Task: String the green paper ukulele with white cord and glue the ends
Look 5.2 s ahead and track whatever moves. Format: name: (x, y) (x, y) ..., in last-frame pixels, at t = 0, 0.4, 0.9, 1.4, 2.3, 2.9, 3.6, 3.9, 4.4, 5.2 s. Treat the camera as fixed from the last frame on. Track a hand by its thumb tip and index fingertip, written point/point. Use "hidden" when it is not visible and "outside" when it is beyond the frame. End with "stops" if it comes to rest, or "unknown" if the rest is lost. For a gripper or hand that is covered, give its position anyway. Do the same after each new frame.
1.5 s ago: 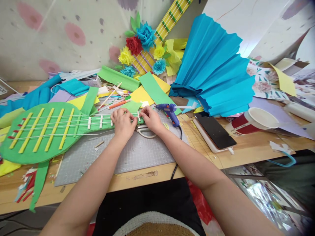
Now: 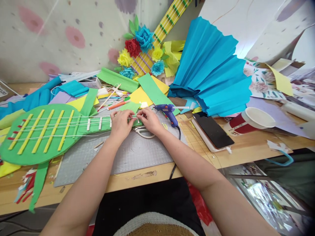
right hand: (138, 116)/(138, 117) (138, 116)/(138, 118) (140, 120)/(139, 121) (141, 121)/(138, 121) (139, 119)/(138, 120) (139, 119)/(138, 119) (138, 119)/(137, 118) (138, 119)/(138, 118) (140, 118)/(138, 117) (140, 116)/(140, 118)

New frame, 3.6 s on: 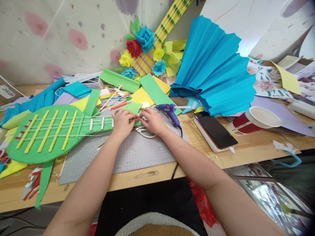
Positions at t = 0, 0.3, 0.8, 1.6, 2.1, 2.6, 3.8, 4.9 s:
white cord: (102, 132) (102, 132) (102, 132) (101, 132) (102, 132) (101, 133) (102, 133) (94, 137)

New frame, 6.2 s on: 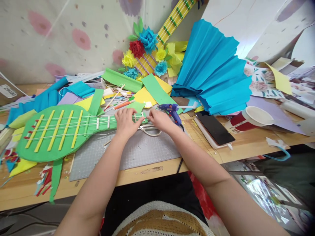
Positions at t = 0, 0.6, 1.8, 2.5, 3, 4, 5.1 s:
green paper ukulele: (68, 130) (61, 132) (52, 138) (57, 137) (58, 138) (56, 141) (56, 141)
white-handled scissors: (149, 129) (152, 128) (143, 117) (144, 120) (148, 116) (148, 118) (150, 127)
white cord: (106, 134) (95, 135) (95, 135) (95, 135) (95, 135) (93, 142) (96, 130)
left hand: (142, 118)/(136, 114) (134, 115)/(125, 100) (127, 114)/(114, 98) (131, 116)/(121, 101) (131, 117)/(122, 101) (123, 129)/(122, 129) (139, 114)/(136, 110)
right hand: (148, 117)/(150, 116) (161, 131)/(160, 125) (138, 124)/(147, 117) (140, 125)/(149, 120) (145, 118)/(153, 118) (148, 119)/(150, 115) (141, 117)/(137, 116)

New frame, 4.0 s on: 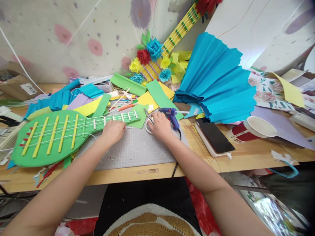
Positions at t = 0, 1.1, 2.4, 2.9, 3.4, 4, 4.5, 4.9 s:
green paper ukulele: (64, 134) (64, 134) (64, 134) (64, 134) (64, 135) (73, 127) (94, 122) (93, 122)
white-handled scissors: (149, 121) (151, 129) stops
white cord: (95, 138) (99, 127) (111, 119) (77, 132) (79, 132) (86, 125) (102, 124) (104, 125)
left hand: (125, 129)/(123, 129) (140, 116)/(138, 112) (109, 112)/(113, 109) (12, 137)/outside (34, 143)/(15, 143) (43, 136)/(32, 131) (68, 127)/(59, 121) (68, 110)/(59, 103)
right hand: (148, 121)/(151, 118) (142, 120)/(138, 118) (137, 118)/(140, 121) (137, 118)/(139, 119) (138, 118)/(140, 116) (141, 114)/(146, 110) (153, 120)/(159, 114) (148, 120)/(151, 115)

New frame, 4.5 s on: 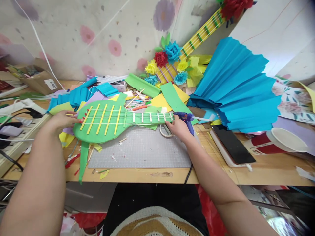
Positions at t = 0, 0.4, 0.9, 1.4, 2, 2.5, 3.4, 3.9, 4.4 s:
green paper ukulele: (111, 119) (111, 120) (111, 119) (104, 118) (103, 120) (103, 120) (103, 119) stops
white cord: (125, 123) (127, 124) (148, 122) (145, 123) (146, 124) (145, 124) (128, 124) stops
left hand: (87, 123)/(78, 116) (89, 106)/(80, 99) (143, 126)/(150, 106) (132, 128)/(139, 115) (132, 128)/(137, 116) (133, 127)/(138, 116) (162, 122)/(163, 121) (162, 121)/(163, 121) (162, 121)/(166, 119)
right hand: (166, 122)/(172, 117) (163, 122)/(165, 117) (163, 123)/(165, 124) stops

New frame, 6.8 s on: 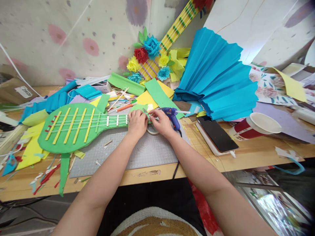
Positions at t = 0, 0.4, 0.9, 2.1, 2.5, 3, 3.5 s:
white cord: (113, 125) (113, 124) (113, 125) (113, 125) (130, 120) (113, 124) (113, 125)
left hand: (147, 120)/(147, 119) (148, 119)/(147, 119) (147, 117)/(147, 118) (149, 122)/(148, 122) (123, 101)/(125, 108) (140, 110)/(140, 105) (147, 119)/(146, 119)

